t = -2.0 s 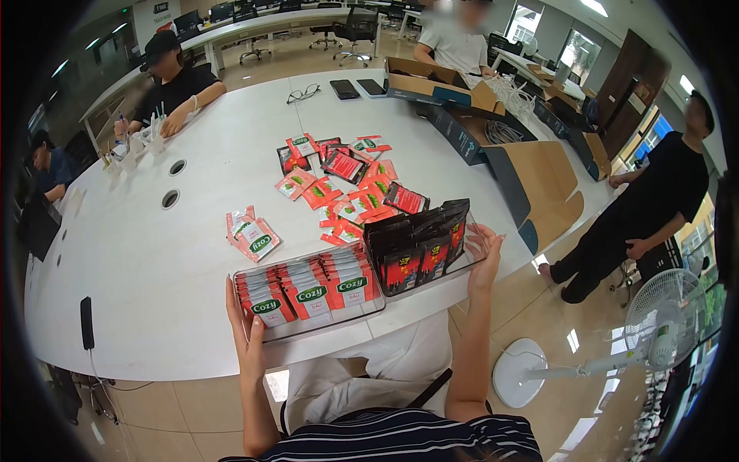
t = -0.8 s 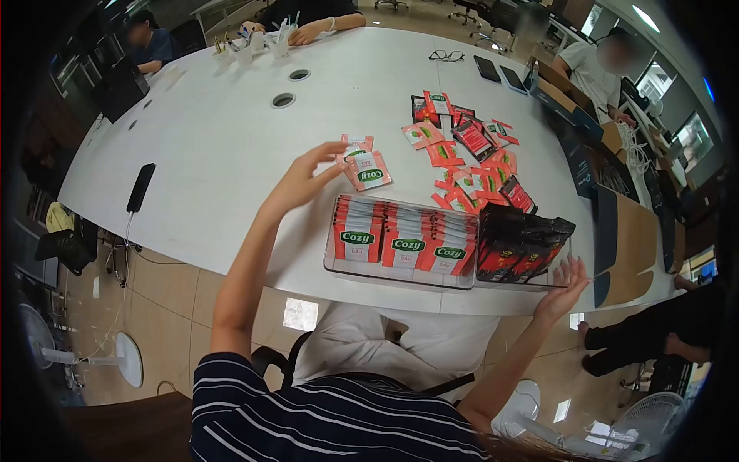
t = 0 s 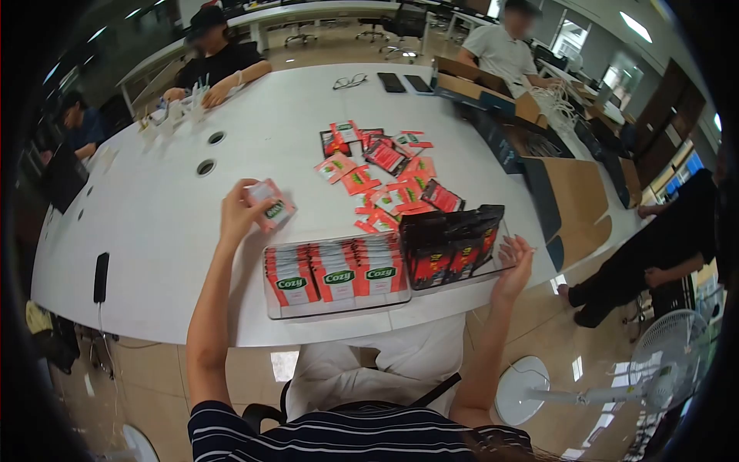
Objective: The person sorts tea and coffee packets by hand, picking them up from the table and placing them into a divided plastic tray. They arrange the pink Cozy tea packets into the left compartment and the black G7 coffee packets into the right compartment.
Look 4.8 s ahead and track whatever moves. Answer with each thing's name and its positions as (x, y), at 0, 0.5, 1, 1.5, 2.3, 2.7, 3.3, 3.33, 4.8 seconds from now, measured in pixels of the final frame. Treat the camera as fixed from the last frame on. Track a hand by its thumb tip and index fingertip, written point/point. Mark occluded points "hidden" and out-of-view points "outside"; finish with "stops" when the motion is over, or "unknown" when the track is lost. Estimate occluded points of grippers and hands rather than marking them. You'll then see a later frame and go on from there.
pink Cozy tea packet: (274, 210) (287, 334) (378, 357) (358, 271) (286, 284) (289, 297) (290, 289) (290, 290) (294, 296)
pink Cozy tea packet: hidden hidden hidden (236, 306) (236, 291) (235, 291) (237, 292) (237, 293) (236, 300)
pink Cozy tea packet: hidden hidden hidden hidden (219, 264) (219, 262) (220, 264) (220, 264) (213, 286)
left hand: (269, 202)/(259, 186) (265, 326)/(241, 294) (381, 373)/(366, 329) (231, 302)/(199, 287) (227, 289)/(201, 269) (228, 289)/(202, 268) (229, 290)/(203, 270) (229, 290)/(203, 269) (232, 299)/(209, 282)
right hand: (533, 249)/(518, 236) (528, 290)/(520, 275) (390, 346)/(388, 339) (372, 273)/(368, 260) (300, 290)/(284, 265) (291, 297)/(280, 278) (286, 322)/(292, 306) (286, 323)/(293, 306) (258, 316)/(260, 296)

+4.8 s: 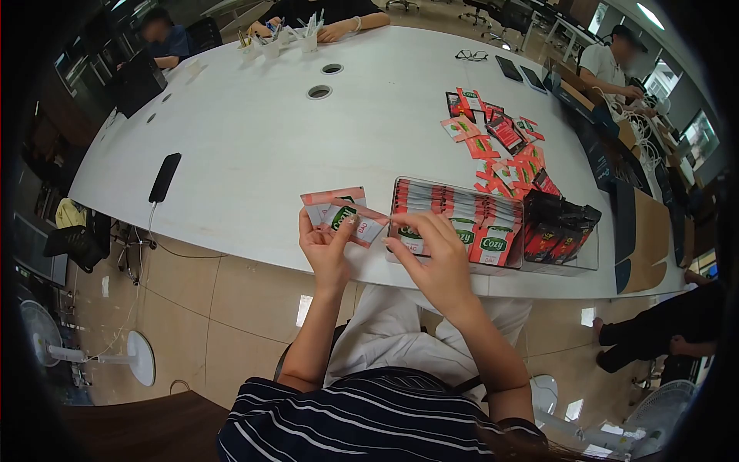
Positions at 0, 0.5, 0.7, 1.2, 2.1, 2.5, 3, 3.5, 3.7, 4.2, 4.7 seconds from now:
pink Cozy tea packet: (353, 223) (422, 215) (474, 225) (448, 237) (437, 246) (447, 243) (459, 243) (457, 233) stops
pink Cozy tea packet: (331, 201) (335, 218) (339, 218) (342, 215) (342, 216) (341, 217) (341, 217) (341, 216) (341, 216) (357, 229) (508, 231)
left hand: (351, 220)/(326, 196) (319, 215)/(329, 210) (320, 212)/(326, 207) (326, 209)/(331, 206) (327, 209)/(332, 205) (327, 209)/(332, 204) (328, 207)/(333, 205) (326, 210)/(333, 207) (326, 209)/(333, 207) (340, 225)/(339, 216) (354, 224)/(351, 221)
right hand: (392, 242)/(402, 221) (435, 230)/(444, 217) (479, 236)/(491, 220) (466, 240)/(473, 217) (439, 223)/(446, 209) (454, 229)/(456, 215) (482, 235)/(488, 226) (427, 274)/(428, 246) (427, 271)/(429, 248) (409, 239)/(416, 216) (530, 227)/(526, 214)

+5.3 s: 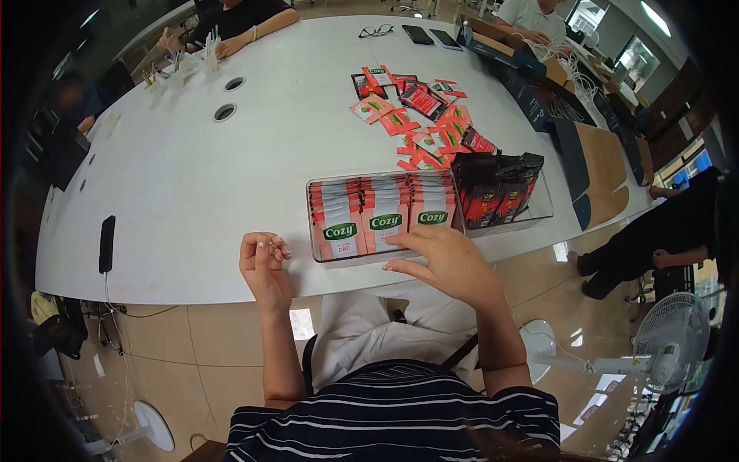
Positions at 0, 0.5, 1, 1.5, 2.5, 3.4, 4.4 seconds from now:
black G7 coffee packet: (424, 100) (424, 100) (424, 100) (424, 100) (424, 100) (422, 101) (415, 39)
left hand: (261, 240)/(267, 242) (259, 237)/(266, 240) (263, 234)/(268, 237) (266, 233)/(271, 237) (353, 284)/(303, 197) (416, 108)/(409, 81) (415, 44)/(388, 40)
right hand: (395, 267)/(399, 243) (400, 264)/(399, 236) (351, 284)/(351, 253) (338, 276)/(343, 251) (567, 201)/(545, 181) (569, 202)/(549, 187) (563, 203)/(550, 190)

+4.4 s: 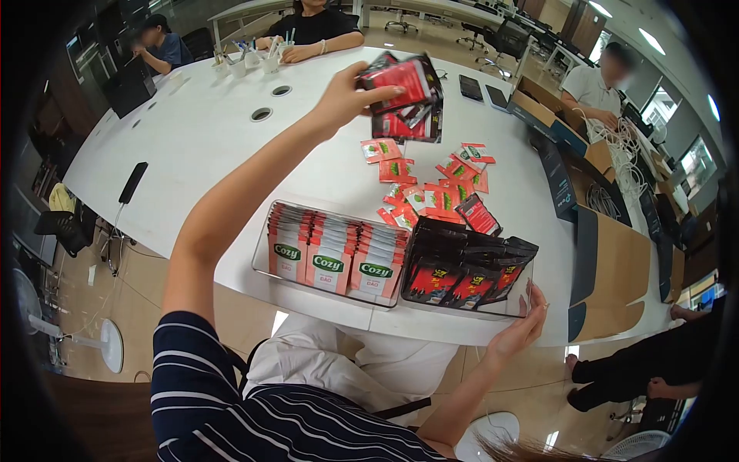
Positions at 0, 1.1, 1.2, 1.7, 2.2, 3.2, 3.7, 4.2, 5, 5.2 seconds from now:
black G7 coffee packet: (402, 84) (369, 418) (369, 416) (533, 316) (505, 299) (507, 290) (504, 284) (500, 292) (500, 292) hidden
black G7 coffee packet: hidden hidden hidden (365, 406) (369, 394) (371, 389) (372, 386) (408, 359) (515, 304) (504, 291)
black G7 coffee packet: hidden (320, 429) (319, 428) (318, 419) (325, 412) (329, 410) (331, 408) (385, 409) (345, 383) (329, 379)
left hand: (401, 91)/(385, 83) (346, 409)/(388, 396) (342, 407)/(392, 392) (350, 409)/(381, 388) (358, 399)/(383, 376) (361, 394)/(384, 372) (365, 391)/(385, 369) (397, 376)/(399, 326) (360, 365)/(382, 378) (331, 347)/(383, 377)
right hand: (543, 307)/(535, 287) (385, 427)/(386, 419) (384, 425)/(388, 417) (552, 324)/(561, 317) (514, 295)/(525, 284) (505, 293)/(520, 269) (492, 296)/(516, 226) (478, 361)/(486, 348) (542, 294)/(538, 288) (529, 272)/(526, 270)

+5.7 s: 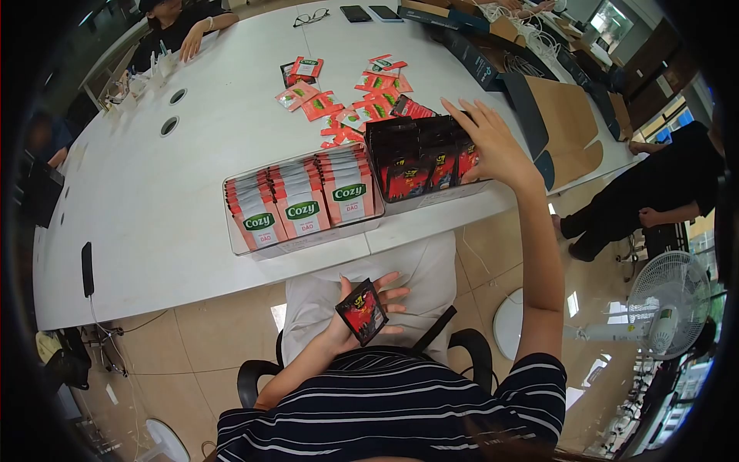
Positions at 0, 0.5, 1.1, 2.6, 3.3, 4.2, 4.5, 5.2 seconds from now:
black G7 coffee packet: (363, 312) (376, 300) (403, 297) (469, 159) (473, 160) stops
left hand: (338, 274)/(399, 277) (354, 275)/(403, 280) (416, 310)/(426, 277) (238, 231)/(222, 206) (239, 232)/(223, 207) (304, 114)/(312, 99) (321, 112)/(331, 100) (322, 72)/(318, 71)
right hand: (466, 171)/(449, 101) (464, 173)/(452, 102) (422, 295)/(420, 275) (474, 178)/(458, 112) (474, 170)/(469, 103) (502, 161)/(488, 148) (501, 161)/(488, 149) (496, 162)/(490, 152)

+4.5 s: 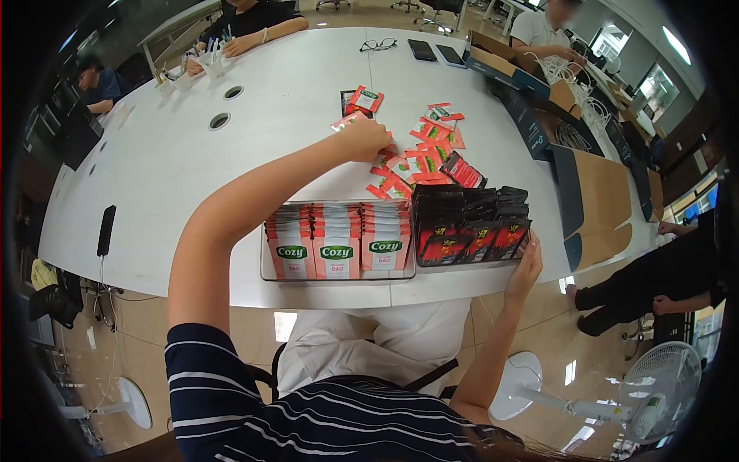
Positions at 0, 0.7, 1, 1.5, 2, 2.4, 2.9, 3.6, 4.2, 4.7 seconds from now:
red strawberry Cozy tea packet: (385, 152) hidden hidden hidden (437, 82) (310, 265) (284, 321) (287, 257) stops
red strawberry Cozy tea packet: hidden hidden hidden hidden hidden hidden (266, 280) (235, 241) (245, 252) (278, 236)
red strawberry Cozy tea packet: (366, 100) hidden hidden hidden hidden hidden (245, 293) (212, 246) (211, 251) (223, 253)
left hand: (373, 152)/(385, 142) (381, 108)/(377, 106) (383, 100)/(387, 94) (455, 120)/(452, 110) (442, 84)/(438, 83) (299, 279)/(303, 253) (243, 307)/(266, 283) (217, 249)/(227, 233) (227, 254)/(221, 243) (206, 259)/(216, 240)
right hand: (534, 241)/(525, 225) (529, 241)/(525, 229) (530, 242)/(525, 230) (530, 242)/(526, 230) (531, 243)/(530, 230) (358, 331)/(374, 305) (301, 343)/(283, 329) (277, 260)/(278, 245) (255, 274)/(267, 254) (306, 253)/(304, 235)

